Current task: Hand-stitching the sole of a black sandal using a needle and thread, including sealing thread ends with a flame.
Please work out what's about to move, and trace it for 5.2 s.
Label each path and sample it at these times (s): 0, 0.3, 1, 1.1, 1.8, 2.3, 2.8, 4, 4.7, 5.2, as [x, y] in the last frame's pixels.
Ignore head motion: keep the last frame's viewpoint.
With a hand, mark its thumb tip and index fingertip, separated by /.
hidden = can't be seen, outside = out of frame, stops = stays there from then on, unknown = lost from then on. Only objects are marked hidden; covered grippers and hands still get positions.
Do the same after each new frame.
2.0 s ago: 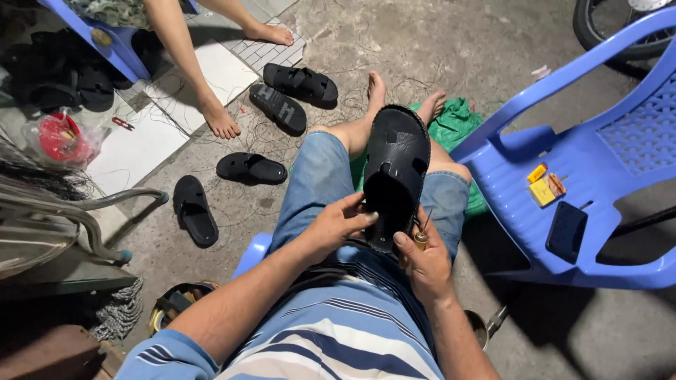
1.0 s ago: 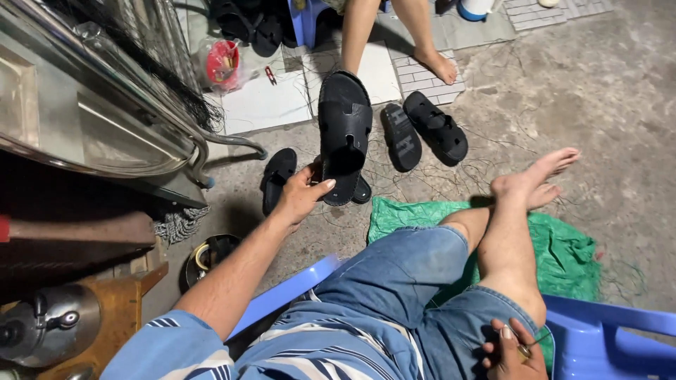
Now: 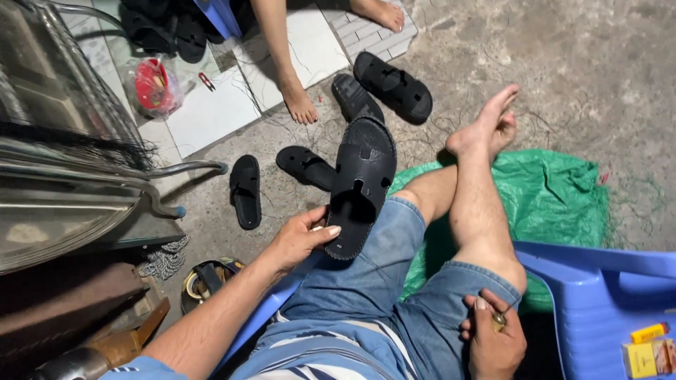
black sandal with stitched edge: [360, 188] [368, 202] [370, 210] [373, 210] [390, 284] [396, 282] [399, 303] [337, 166] [318, 167] [317, 206]
wooden-handled stitching awl: [499, 319] [498, 321] [498, 323] [497, 323] [489, 310] [490, 304] [487, 302] [495, 303] [491, 303] [495, 306]
left hand: [338, 230]/[343, 210] [350, 244]/[355, 225] [351, 246]/[360, 237] [350, 252]/[357, 239] [345, 307]/[361, 279] [355, 308]/[371, 279] [352, 316]/[370, 293] [323, 210]/[330, 198] [323, 207]/[305, 187] [310, 210]/[311, 212]
right hand: [482, 300]/[483, 293] [483, 301]/[483, 293] [483, 302]/[483, 294] [482, 303]/[483, 295] [473, 292]/[477, 278] [474, 287]/[476, 273] [469, 287]/[473, 273] [480, 286]/[477, 274] stops

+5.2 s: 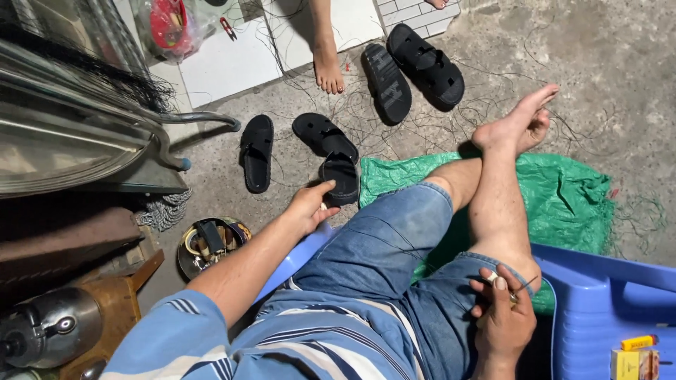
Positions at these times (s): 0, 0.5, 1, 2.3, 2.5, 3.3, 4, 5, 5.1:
black sandal with stitched edge: [340, 177] [237, 68] [262, 142] [417, 193] [454, 262] [532, 330] [519, 254] [584, 61] [587, 54]
wooden-handled stitching awl: [512, 299] [513, 329] hidden hidden hidden hidden outside [467, 360] [468, 362]
left hand: [334, 180]/[332, 183] [237, 73]/[239, 77] [253, 157]/[251, 157] [376, 191]/[384, 187] [433, 278]/[454, 274] outside/[535, 366] [485, 333]/[486, 306] [593, 233]/[572, 151] [583, 220]/[564, 139]
right hand: [500, 278]/[499, 267] [522, 291]/[518, 284] [535, 227]/[535, 222] [504, 189]/[506, 186] [525, 292]/[533, 279] outside [604, 374]/[604, 361] [487, 324]/[486, 316] [487, 324]/[486, 316]

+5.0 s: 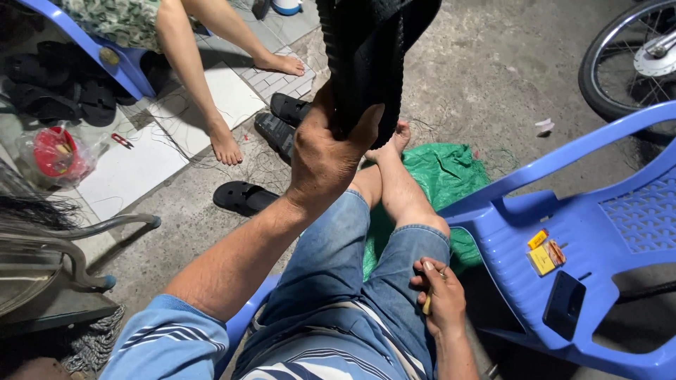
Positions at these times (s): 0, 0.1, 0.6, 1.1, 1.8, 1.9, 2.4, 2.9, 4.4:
black sandal with stitched edge: [364, 53] [364, 49] [331, 37] [252, 94] [178, 266] [200, 261] stops
wooden-handled stitching awl: [428, 301] [429, 302] [429, 301] [431, 306] [428, 300] [430, 300] [387, 272] [401, 267] [525, 233]
left hand: [379, 109]/[359, 83] [375, 108]/[354, 80] [339, 100]/[322, 76] [229, 130]/[235, 130] [141, 276]/[139, 271] [147, 276]/[150, 262] [272, 217]/[278, 188] [385, 244]/[391, 221] [378, 230]/[383, 217]
right hand: [425, 263]/[424, 260] [426, 263]/[424, 260] [426, 263]/[424, 260] [433, 270]/[432, 266] [434, 262]/[434, 261] [433, 260]/[433, 260] [371, 260]/[375, 251] [384, 261]/[394, 249] [530, 224]/[542, 223]

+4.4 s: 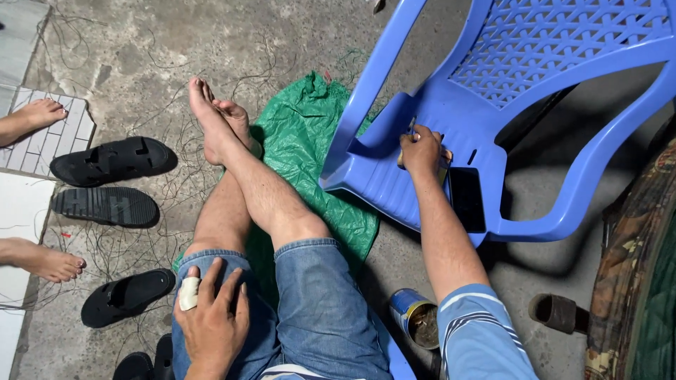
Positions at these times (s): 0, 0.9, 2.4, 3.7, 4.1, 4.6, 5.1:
yellow cigarette pack: [444, 158] [444, 158] [439, 155] [276, 340] [253, 343] [261, 326] [260, 312]
yellow lighter: hidden [426, 149] hidden [295, 330] [273, 333] [280, 330] [291, 323]
left hand: [243, 289]/[240, 271] [245, 292]/[241, 274] [256, 298]/[254, 278] [239, 313]/[250, 314] [237, 330]/[238, 316] [247, 308]/[248, 296] [238, 308]/[242, 299]
right hand: [405, 136]/[415, 126] [425, 152]/[433, 141] [430, 156]/[456, 145] [276, 336]/[275, 321] [258, 340]/[259, 322] [263, 334]/[261, 318] [272, 318]/[275, 302]

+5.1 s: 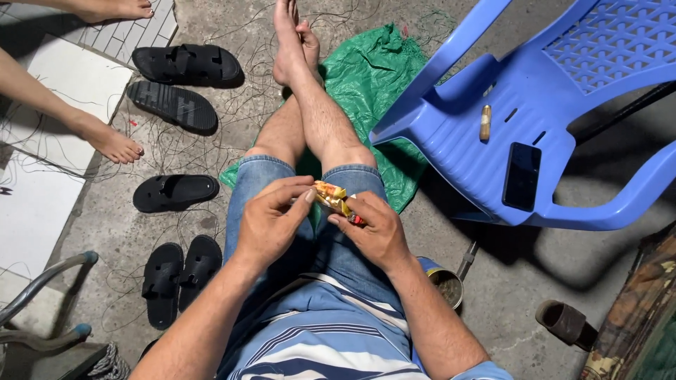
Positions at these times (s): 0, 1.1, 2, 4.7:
yellow cigarette pack: [333, 199] [403, 173] [468, 127] [468, 127]
yellow lighter: [356, 218] [422, 183] [387, 194] [365, 183]
cigarette: [314, 193] [297, 199] [317, 201] [317, 199]
left hand: [311, 193]/[315, 189] [312, 202]/[314, 184] [317, 203]/[314, 200] [318, 201]/[322, 202]
right hand: [332, 218]/[338, 204] [399, 183]/[410, 163] [366, 193]/[364, 185] [361, 181]/[364, 168]

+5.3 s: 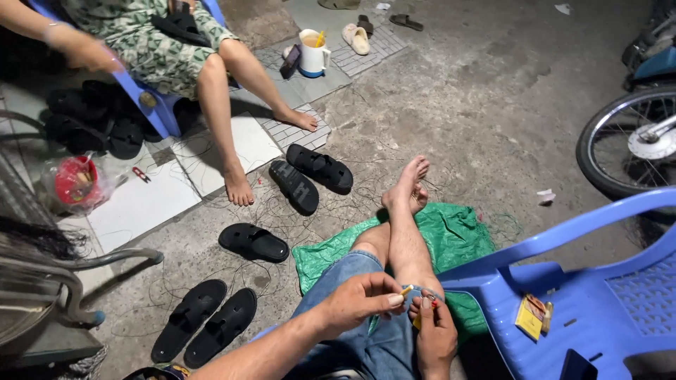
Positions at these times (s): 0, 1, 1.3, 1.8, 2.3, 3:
yellow lighter: [427, 309] [439, 319] hidden hidden hidden outside
cigarette: [402, 294] outside outside stops
left hand: [400, 301]/[403, 298] outside [524, 308]/[549, 346] [530, 346]/outside outside [462, 293]/[485, 363]
right hand: [435, 302]/[432, 288] [446, 311]/[426, 309] [468, 350]/[443, 353] [421, 177]/[422, 178] [417, 180]/[422, 179] [422, 185]/[417, 187]

